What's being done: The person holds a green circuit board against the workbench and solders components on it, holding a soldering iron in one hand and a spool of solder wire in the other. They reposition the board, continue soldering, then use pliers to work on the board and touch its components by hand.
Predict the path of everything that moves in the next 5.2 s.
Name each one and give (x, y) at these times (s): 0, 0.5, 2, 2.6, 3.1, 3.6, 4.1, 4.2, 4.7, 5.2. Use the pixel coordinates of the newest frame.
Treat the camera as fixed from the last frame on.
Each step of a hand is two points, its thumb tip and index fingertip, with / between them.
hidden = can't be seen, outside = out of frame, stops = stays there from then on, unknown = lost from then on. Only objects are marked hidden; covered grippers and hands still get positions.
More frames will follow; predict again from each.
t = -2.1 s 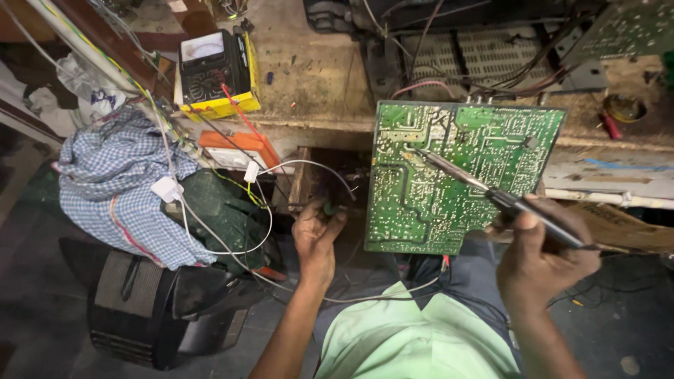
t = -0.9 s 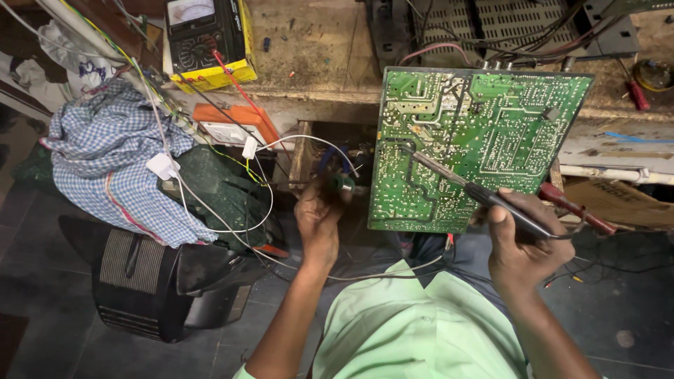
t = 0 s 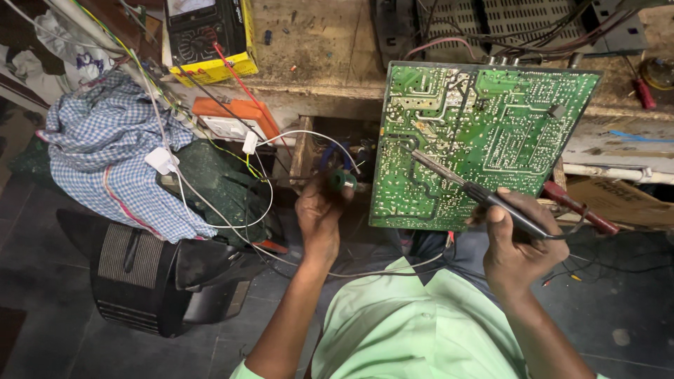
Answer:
black-handled soldering iron: (482, 194) (484, 193) (502, 193) (496, 193) (491, 196) stops
green solder wire spool: (343, 180) (344, 180) (381, 185) (394, 183) (391, 181) (392, 181) (393, 180) (392, 179) (394, 178) (372, 178)
left hand: (347, 196)/(335, 171) (347, 197)/(336, 172) (389, 198)/(376, 177) (397, 197)/(387, 172) (395, 195)/(384, 170) (398, 195)/(386, 171) (398, 195)/(386, 170) (397, 194)/(386, 169) (399, 193)/(387, 169) (380, 192)/(367, 169)
right hand: (499, 208)/(501, 197) (503, 208)/(502, 197) (535, 206)/(525, 198) (529, 204)/(519, 196) (523, 211)/(516, 203) (524, 208)/(515, 201) (523, 206)/(515, 199) (522, 208)/(516, 200) (519, 214)/(516, 203) (521, 215)/(517, 204)

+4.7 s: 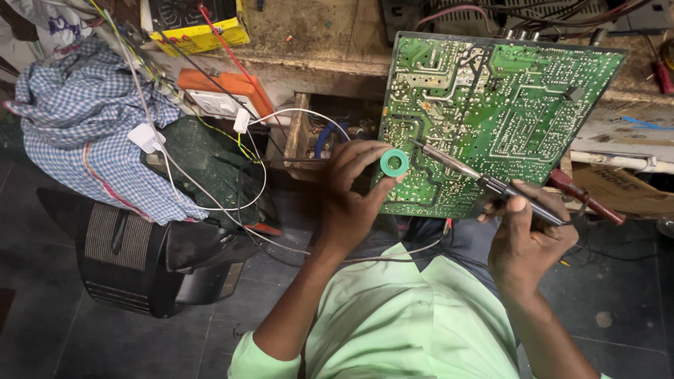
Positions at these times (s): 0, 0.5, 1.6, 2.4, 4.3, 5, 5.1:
green circuit board: (487, 120) (487, 120) (487, 120) (487, 120) (486, 98) (472, 128) (477, 136)
black-handled soldering iron: (493, 184) (493, 184) outside hidden hidden hidden hidden
green solder wire spool: (395, 162) (372, 162) (325, 20) (341, 23) stops
wooden drawer: (335, 131) (335, 131) (335, 131) (335, 131) (335, 131) (417, 215) (414, 217)
left hand: (398, 178)/(387, 152) (378, 176)/(366, 152) (312, 42)/(300, 20) (297, 137)/(285, 125) (361, 170)/(384, 187) (376, 239)/(363, 218) (391, 242)/(377, 225)
right hand: (519, 201)/(517, 190) (522, 202)/(518, 191) outside unknown

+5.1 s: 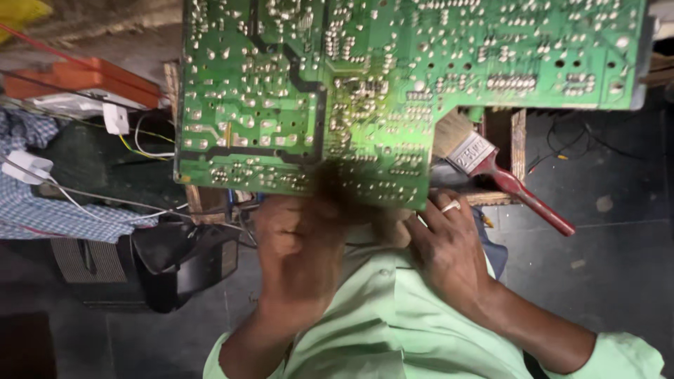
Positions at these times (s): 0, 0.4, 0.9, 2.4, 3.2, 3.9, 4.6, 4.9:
green circuit board: (390, 68) (391, 87) (350, 98) (409, 10) (389, 10) (394, 32) (402, 42) (409, 38)
teal-handled pliers: hidden hidden hidden hidden (495, 130) (664, 122) (475, 249) (492, 222)
red-handled paintbrush: (495, 171) (461, 147) (545, 109) hidden (518, 128) stops
wooden drawer: (353, 179) (274, 171) stops
left hand: (334, 214)/(313, 199) (349, 162)/(390, 190) (290, 169)/(347, 175) (399, 150)/(422, 149) (371, 152)/(399, 142) (382, 158)/(406, 165) (386, 162)/(400, 164) (394, 164)/(412, 165)
right hand: (409, 235)/(405, 213) (456, 177)/(464, 123) (446, 81)/(455, 58) (424, 141)/(420, 134) (523, 125)/(518, 128) outside/(666, 158) (497, 240)/(465, 222) (478, 202)/(482, 163)

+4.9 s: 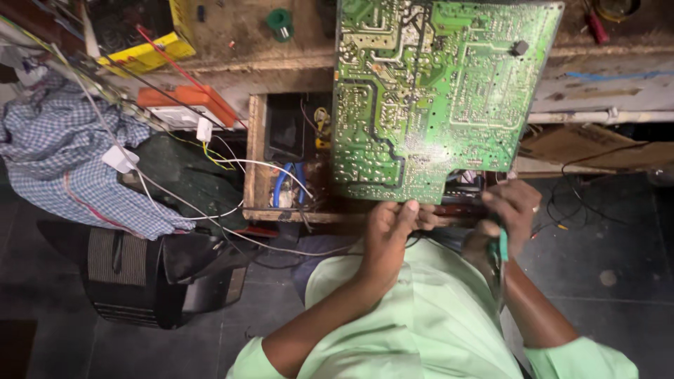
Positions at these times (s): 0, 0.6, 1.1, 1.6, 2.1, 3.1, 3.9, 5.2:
teal-handled pliers: (501, 258) (523, 206) (392, 242) (370, 205) (363, 163) (356, 160) (370, 181) (354, 163)
left hand: (414, 201)/(429, 206) (413, 203)/(424, 209) (376, 208)/(380, 199) (365, 159)/(363, 154) (342, 109)/(351, 87) (342, 114)/(349, 96) (313, 100)/(312, 93) (338, 108)/(340, 100)
right hand: (489, 236)/(492, 206) (514, 163)/(520, 127) (382, 258)/(388, 265) (376, 223)/(352, 213) (371, 169)/(348, 165) (361, 161)/(343, 170) (370, 188)/(350, 189) (354, 162)/(346, 177)

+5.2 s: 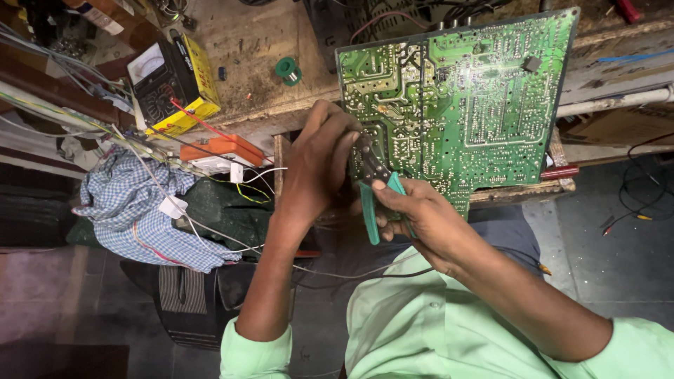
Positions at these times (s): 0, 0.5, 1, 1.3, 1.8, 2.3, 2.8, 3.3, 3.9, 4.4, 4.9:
teal-handled pliers: (377, 184) (376, 183) (377, 182) (383, 187) (374, 186) (370, 186) (361, 187) (359, 190) (414, 182) (418, 183) (445, 173)
left hand: (353, 134)/(354, 126) (352, 135)/(354, 127) (353, 135)/(358, 125) (345, 140)/(353, 126) (345, 136)/(353, 126) (351, 136)/(357, 128) (353, 142)/(360, 126) (351, 136)/(358, 129) (361, 148)/(355, 149) (360, 147)/(352, 151) (316, 145)/(312, 146)
right hand: (377, 184)/(371, 199) (374, 183)/(368, 205) (372, 186)/(367, 212) (372, 185)/(369, 215) (366, 186)/(369, 213) (361, 192)/(354, 212) (359, 192)/(349, 204) (352, 199)/(341, 204) (408, 201)/(384, 189) (414, 203)/(391, 189) (451, 192)/(423, 183)

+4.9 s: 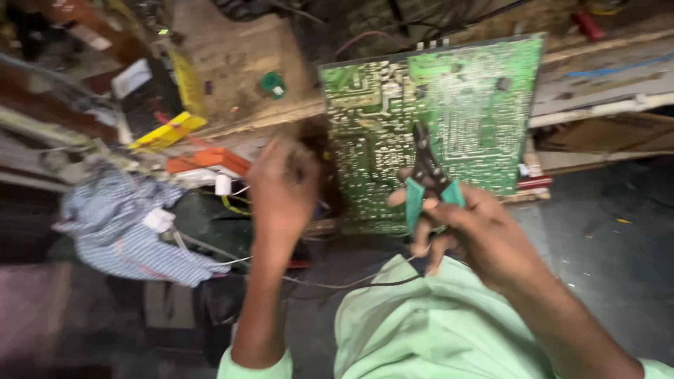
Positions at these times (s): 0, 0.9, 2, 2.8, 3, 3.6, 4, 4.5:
green circuit board: (427, 132) (427, 132) (427, 132) (413, 151) (411, 150) (409, 150) (413, 149) (417, 148)
small red screwdriver: (588, 24) (588, 25) (546, 107) (468, 87) (467, 97) (463, 108) (461, 103) (465, 99)
left hand: (303, 156)/(299, 158) (358, 202)/(351, 205) (370, 186)/(379, 187) (326, 172)/(328, 158) (324, 173)/(325, 159) (322, 174)/(323, 161) (326, 174)/(328, 159) (330, 172)/(331, 161)
right hand: (436, 202)/(409, 193) (603, 55)/(614, 51) (507, 116)/(507, 116) (441, 104)/(458, 87) (435, 107)/(448, 99) (435, 116)/(436, 101) (440, 114)/(440, 101) (444, 109)/(444, 94)

